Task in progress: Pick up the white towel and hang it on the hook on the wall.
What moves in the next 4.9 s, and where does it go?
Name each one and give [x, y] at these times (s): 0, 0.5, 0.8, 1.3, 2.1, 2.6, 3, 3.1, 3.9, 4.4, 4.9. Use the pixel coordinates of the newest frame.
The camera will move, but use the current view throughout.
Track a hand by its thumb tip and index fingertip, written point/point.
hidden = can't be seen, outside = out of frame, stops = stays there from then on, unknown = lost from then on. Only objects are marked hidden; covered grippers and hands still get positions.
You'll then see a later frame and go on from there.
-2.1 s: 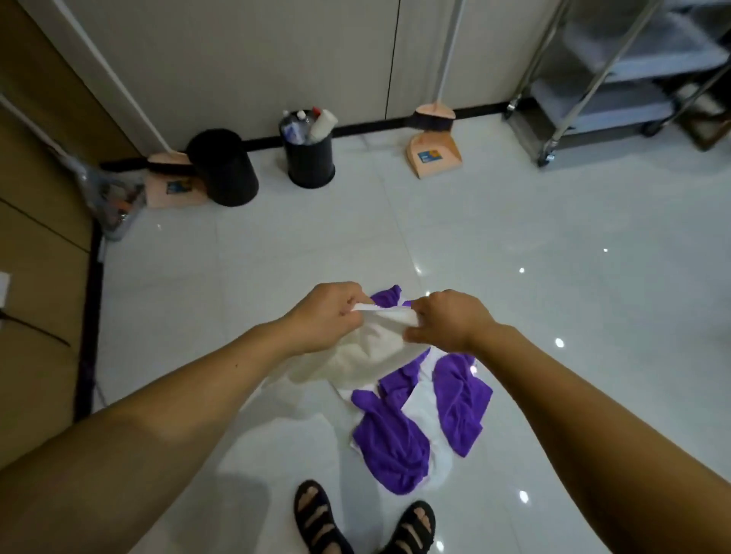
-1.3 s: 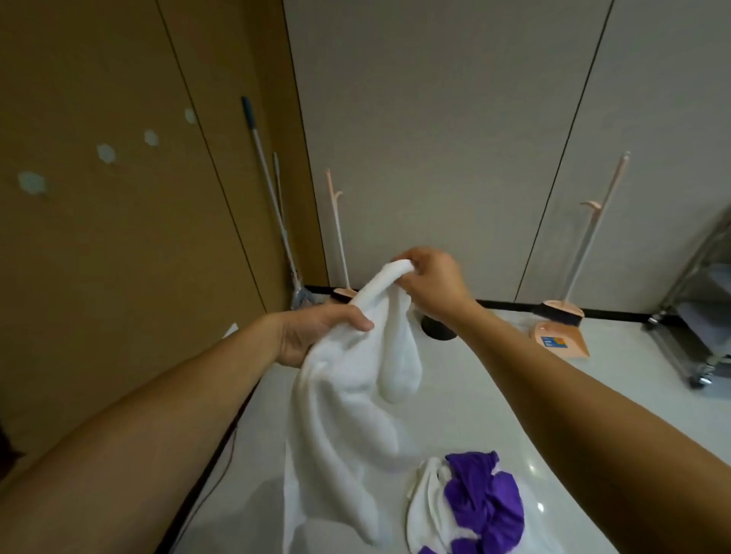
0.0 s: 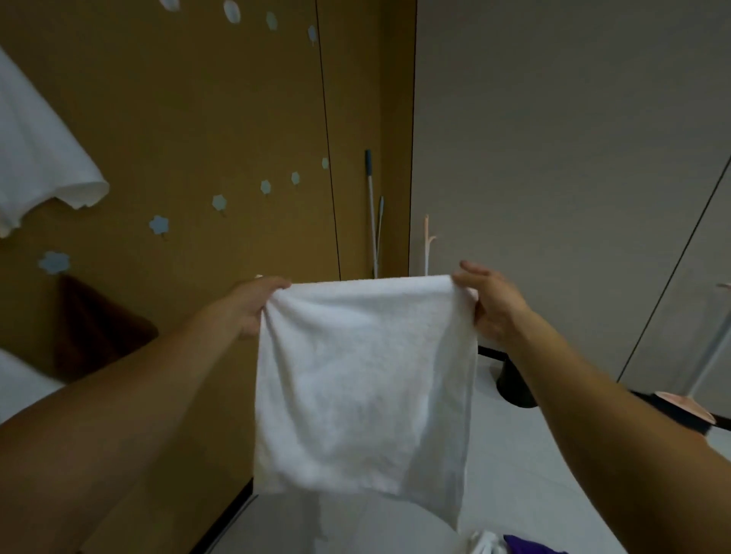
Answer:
white towel: [365, 388] [353, 351] [352, 359] [355, 386] [342, 380] [315, 362] [283, 343] [273, 333] [234, 284] [231, 224] [177, 157]
left hand: [294, 286]/[295, 291] [255, 279]/[259, 286] [247, 289]/[246, 293] [246, 310]/[248, 316] [243, 328]/[251, 316] [226, 322]/[218, 312] [199, 293]/[190, 301] [194, 283]/[184, 290] [183, 200]/[180, 210] [178, 148]/[177, 160] [129, 59]/[118, 73]
right hand: [449, 276]/[456, 263] [446, 280]/[448, 271] [440, 293]/[442, 280] [443, 313]/[458, 309] [435, 311]/[433, 298] [403, 285]/[393, 284] [345, 282]/[356, 278] [337, 268]/[349, 270] [237, 208]/[253, 208] [232, 153]/[236, 156] [167, 60]/[182, 78]

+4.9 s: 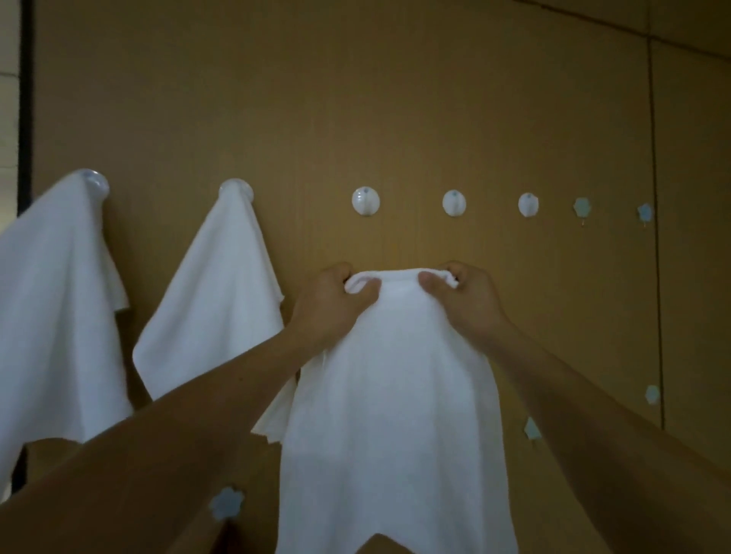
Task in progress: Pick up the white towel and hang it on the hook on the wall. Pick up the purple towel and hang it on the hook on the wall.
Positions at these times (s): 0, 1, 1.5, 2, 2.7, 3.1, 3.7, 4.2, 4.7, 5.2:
white towel: [395, 411] [391, 290] [394, 294] [395, 299] [392, 314] [374, 314] [369, 451] stops
left hand: [375, 277]/[355, 295] [355, 205]/[337, 218] [361, 215]/[358, 219] [363, 229]/[360, 219] [369, 287]/[358, 268] [373, 324]/[345, 303] [404, 512]/[355, 461] outside unknown
right hand: [422, 273]/[438, 292] [382, 207]/[395, 218] [378, 215]/[374, 219] [379, 226]/[381, 226] [380, 281]/[388, 262] [387, 320]/[395, 304] [452, 474]/[483, 447] outside unknown

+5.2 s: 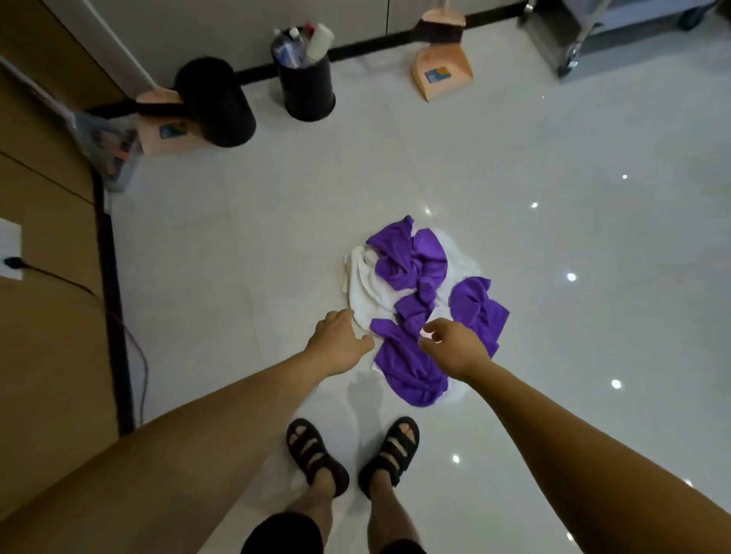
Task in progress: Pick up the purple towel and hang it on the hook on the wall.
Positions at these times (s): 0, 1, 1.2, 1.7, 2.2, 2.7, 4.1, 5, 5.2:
purple towel: [408, 363] [406, 353] [403, 343] [315, 277] outside outside outside outside outside
left hand: [373, 337]/[350, 316] [381, 373]/[372, 363] [396, 368]/[386, 347] [311, 257]/[314, 267] outside outside unknown
right hand: [419, 340]/[423, 331] [416, 366]/[422, 367] [405, 342]/[407, 345] [334, 212]/[341, 220] outside outside unknown

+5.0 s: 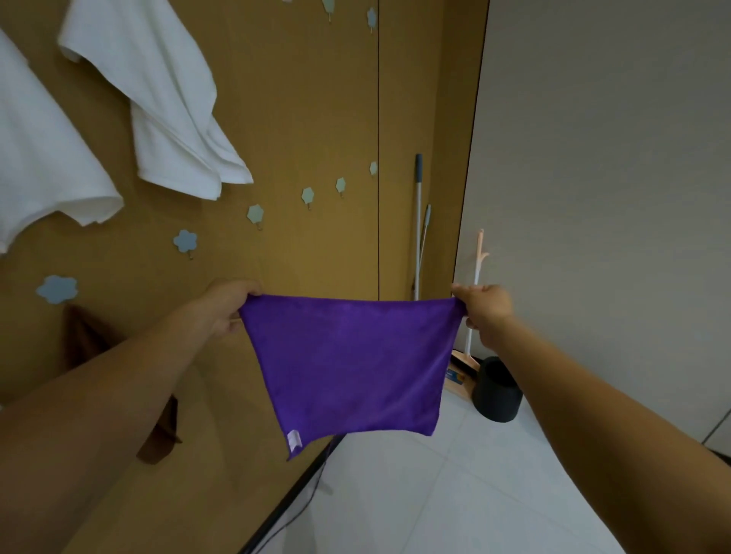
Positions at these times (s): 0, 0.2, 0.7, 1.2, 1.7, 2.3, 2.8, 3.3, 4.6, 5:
purple towel: [352, 366] [359, 367] [340, 375] [279, 388] [224, 346] [215, 297] [224, 310] [213, 321] [223, 313] [222, 322]
left hand: [262, 296]/[264, 295] [265, 321]/[268, 311] [265, 316]/[259, 322] [180, 303]/[191, 292] [196, 283]/[197, 293] [169, 246]/[163, 253] [192, 281]/[193, 283] [170, 327]/[157, 319] [197, 283]/[180, 267] [190, 290]/[186, 283]
right hand: [451, 284]/[463, 299] [431, 289]/[444, 285] [413, 298]/[426, 299] [288, 295]/[290, 291] [227, 280]/[234, 283] [200, 238]/[205, 240] [199, 259]/[214, 260] [233, 285]/[229, 289] [212, 281]/[203, 261] [213, 285]/[209, 285]

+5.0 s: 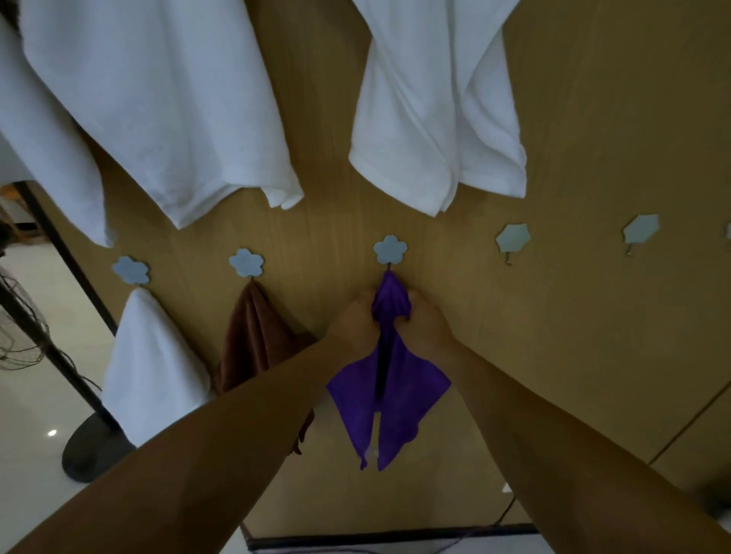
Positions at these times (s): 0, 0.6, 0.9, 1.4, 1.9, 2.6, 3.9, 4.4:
purple towel: [388, 368] [378, 355] stops
left hand: [369, 312]/[374, 298] [378, 388]/[397, 327] outside/[469, 505] unknown
right hand: [401, 316]/[397, 314] [421, 399]/[461, 362] outside unknown

